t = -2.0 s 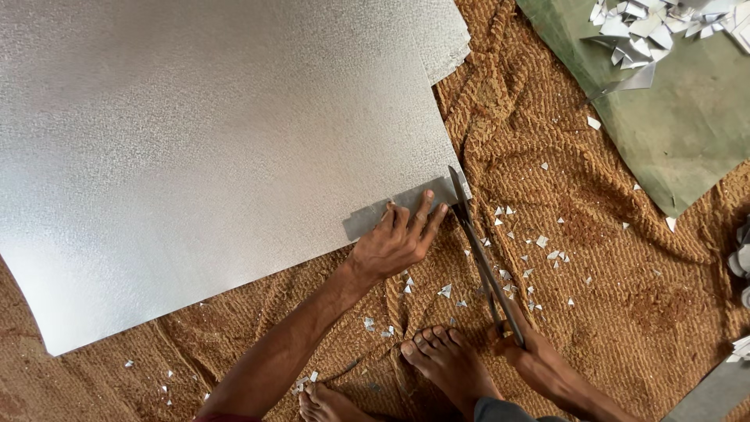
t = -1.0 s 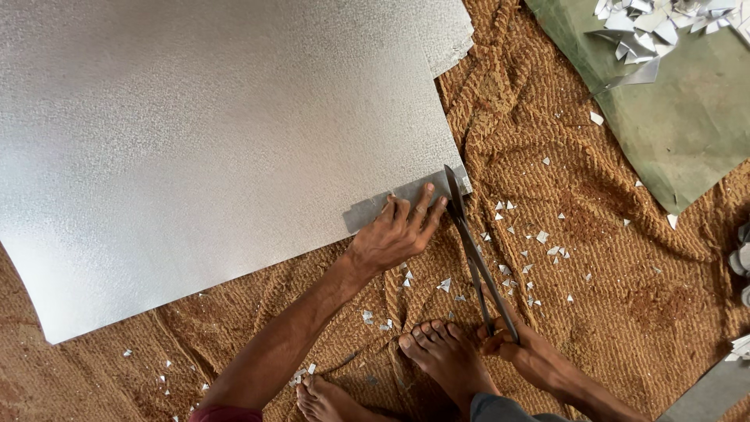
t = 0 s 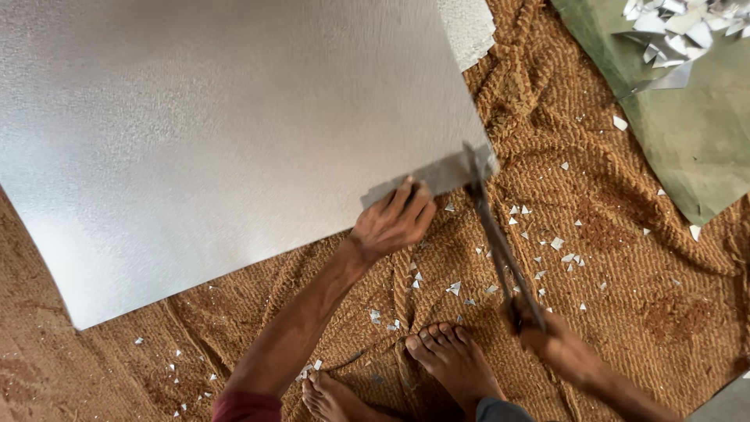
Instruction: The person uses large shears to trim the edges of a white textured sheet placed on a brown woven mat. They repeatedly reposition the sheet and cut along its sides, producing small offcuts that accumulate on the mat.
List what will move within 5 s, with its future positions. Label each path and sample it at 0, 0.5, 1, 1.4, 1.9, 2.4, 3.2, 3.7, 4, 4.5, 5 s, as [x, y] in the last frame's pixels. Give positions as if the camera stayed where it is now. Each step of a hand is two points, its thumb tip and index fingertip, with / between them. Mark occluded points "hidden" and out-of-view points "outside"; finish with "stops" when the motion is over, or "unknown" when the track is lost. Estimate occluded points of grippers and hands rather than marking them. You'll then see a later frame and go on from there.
large metal shears: [500, 244] [490, 234] [486, 232] [488, 232] [503, 238] [508, 224] [476, 219] [478, 214] [477, 213] [484, 210] [493, 200]
large silvery-white textured sheet: [234, 111] [261, 106] [261, 113] [256, 117] [258, 113] [255, 108] [270, 93] [273, 90] [272, 87] [276, 97] [296, 86]
notched grey metal template strip: [429, 177] [448, 152] [448, 155] [447, 156] [461, 155] [463, 143] [480, 114] [486, 105] [485, 104] [492, 107] [506, 94]
left hand: [416, 193]/[417, 198] [436, 168]/[438, 169] [442, 170]/[439, 167] [439, 172]/[438, 169] [403, 210]/[404, 204] [407, 179]/[409, 181] [425, 159]/[416, 166] [412, 141]/[400, 176] [427, 147]/[418, 157] [430, 153]/[423, 162] [443, 145]/[437, 152]
right hand: [519, 339]/[507, 326] [527, 327]/[501, 302] [506, 304]/[500, 271] [509, 317]/[505, 308] [519, 332]/[517, 322] [534, 317]/[521, 279] [500, 315]/[487, 279] [501, 320]/[488, 296] [499, 315]/[485, 309] [507, 311]/[496, 282] [517, 301]/[498, 274]

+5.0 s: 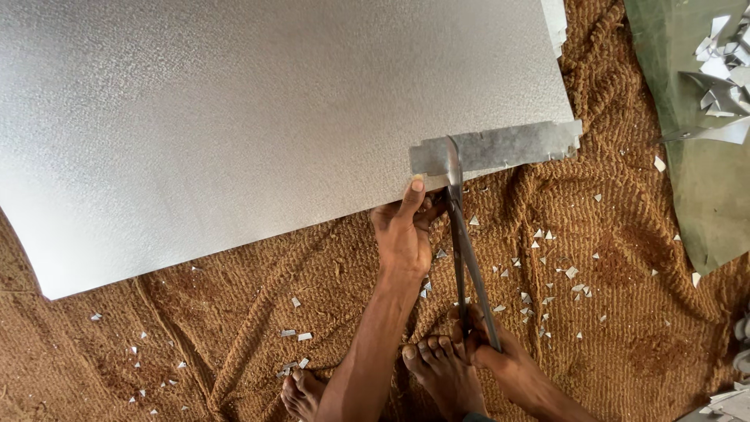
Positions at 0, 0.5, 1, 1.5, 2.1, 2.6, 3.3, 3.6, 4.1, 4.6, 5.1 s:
large metal shears: [463, 244] [487, 189] [476, 186] [453, 189] [493, 245] [517, 257] [516, 272] [513, 248] [512, 213] [499, 209] [502, 225]
large silvery-white textured sheet: [270, 96] [286, 70] [282, 76] [275, 79] [249, 95] [255, 90] [262, 89] [267, 104] [268, 93] [265, 93] [256, 102]
notched grey metal template strip: [495, 148] [548, 53] [525, 56] [509, 59] [485, 131] [522, 157] [506, 105] [486, 85] [472, 79] stops
left hand: [422, 187]/[415, 192] [477, 122]/[459, 111] [467, 127]/[466, 126] [446, 133]/[449, 134] [411, 175]/[417, 171] [475, 179]/[468, 176] [503, 154]/[493, 144] [510, 159]/[497, 156] [505, 155]/[495, 155] [497, 157]/[487, 151] [484, 173]/[467, 166]
right hand: [471, 355]/[456, 319] [439, 291]/[446, 251] [419, 292]/[413, 289] [393, 264]/[399, 275] [513, 350]/[505, 293] [503, 376]/[503, 306] [496, 379]/[502, 323] [479, 367]/[489, 302] [467, 320]/[479, 260] [445, 313]/[435, 304] [480, 343]/[466, 302]

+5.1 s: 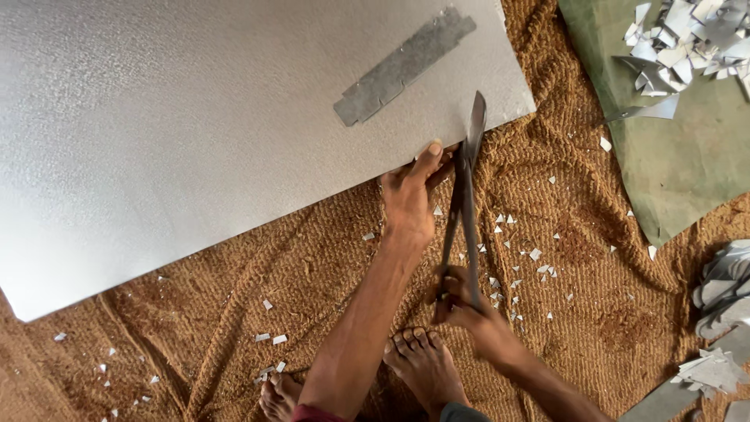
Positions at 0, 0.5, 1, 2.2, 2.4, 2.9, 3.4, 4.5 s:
large metal shears: [464, 202] [495, 297] [442, 256] [466, 201] [472, 192] [472, 188] [443, 169] [434, 180]
large silvery-white textured sheet: [217, 94] [155, 124] [230, 149] [245, 139] [263, 127] [293, 118] [310, 90] [303, 75]
notched grey metal template strip: [404, 67] [306, 162] [256, 189] [317, 99] stops
left hand: [440, 151]/[426, 148] [296, 236]/[308, 226] [241, 275]/[245, 273] [310, 264]/[295, 256] [321, 247]/[310, 240] [338, 227]/[337, 227] [354, 196]/[353, 196] [351, 176]/[350, 181]
right hand: [450, 314]/[437, 279] [533, 381]/[510, 343] [521, 288]/[488, 268] [535, 205]/[531, 203] [541, 193]/[537, 193] [542, 187]/[539, 191] [511, 171]/[495, 169] [497, 206]/[510, 210]

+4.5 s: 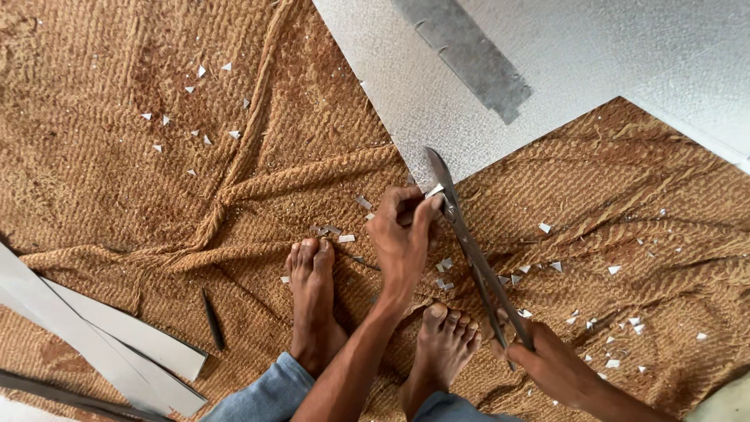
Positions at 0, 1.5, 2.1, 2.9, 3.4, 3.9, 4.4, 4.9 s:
large metal shears: [476, 258] [496, 270] [500, 266] [528, 271] [535, 272] [531, 273] [534, 268] [540, 268]
large silvery-white textured sheet: [504, 45] [535, 76] [540, 79] [575, 84] [575, 84] [583, 84] [590, 84] [607, 83]
left hand: [430, 195]/[421, 194] [447, 237]/[444, 219] [452, 224]/[445, 215] [468, 236]/[458, 246] [490, 215]/[479, 222] [473, 192]/[476, 179] [474, 196]/[479, 180] [493, 199]/[496, 182]
right hand: [503, 345]/[506, 356] [544, 355]/[531, 334] [548, 355]/[531, 343] [575, 354]/[566, 353] [578, 355]/[559, 335] [571, 355]/[560, 305] [574, 357]/[560, 305] [580, 351]/[570, 317]

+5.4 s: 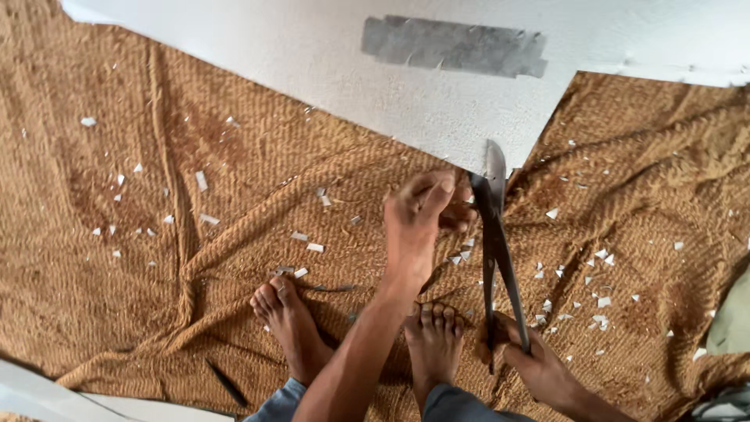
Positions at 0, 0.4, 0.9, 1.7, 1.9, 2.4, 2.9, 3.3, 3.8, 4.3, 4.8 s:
large metal shears: [496, 249] [523, 234] [528, 224] [602, 297] [607, 286] [618, 289] stops
large silvery-white textured sheet: [363, 41] outside outside outside outside outside outside outside outside outside outside
left hand: [448, 181]/[451, 173] [494, 142]/[496, 155] [500, 134]/[498, 149] [542, 189]/[515, 191] [541, 158]/[522, 159] [559, 163]/[548, 165] [541, 147]/[536, 152] [501, 168]/[494, 160] [472, 165]/[474, 163] [521, 136]/[528, 146] [596, 72]/outside
right hand: [506, 350]/[505, 353] [561, 328]/[535, 289] [574, 313]/[562, 308] [590, 396]/[603, 369] [605, 392]/[652, 361] [589, 100]/[590, 113] [588, 157]/[597, 124] [601, 142]/[588, 140] [594, 146]/[581, 136] [603, 147]/[599, 146] [720, 148]/[714, 143]

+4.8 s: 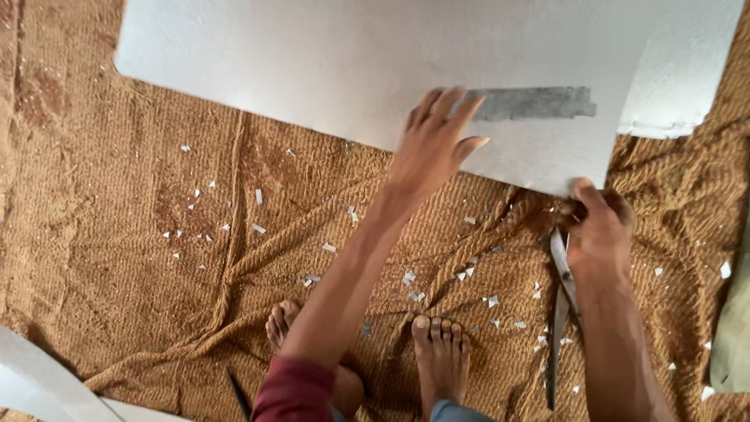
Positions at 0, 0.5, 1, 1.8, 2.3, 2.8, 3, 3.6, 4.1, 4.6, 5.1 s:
large silvery-white textured sheet: [381, 59] [403, 9] [407, 1] outside outside outside outside outside outside outside outside
notched grey metal template strip: [521, 103] [513, 119] [312, 236] [288, 231] stops
left hand: [487, 138]/[477, 103] [478, 166]/[473, 118] [274, 258]/[307, 241] [221, 54]/[212, 80] outside outside [326, 118]/[331, 86] [173, 116]/[136, 97] [160, 100]/[149, 91] [173, 129]/[161, 114] [189, 66]/[176, 52]
right hand: [577, 186]/[577, 184] [586, 206]/[595, 198] [585, 203]/[576, 202] outside [441, 205]/[426, 174] [461, 183]/[449, 142] [459, 187]/[458, 147] [645, 201]/[644, 192] [675, 174]/[672, 169] [699, 187]/[718, 172] [738, 134]/outside

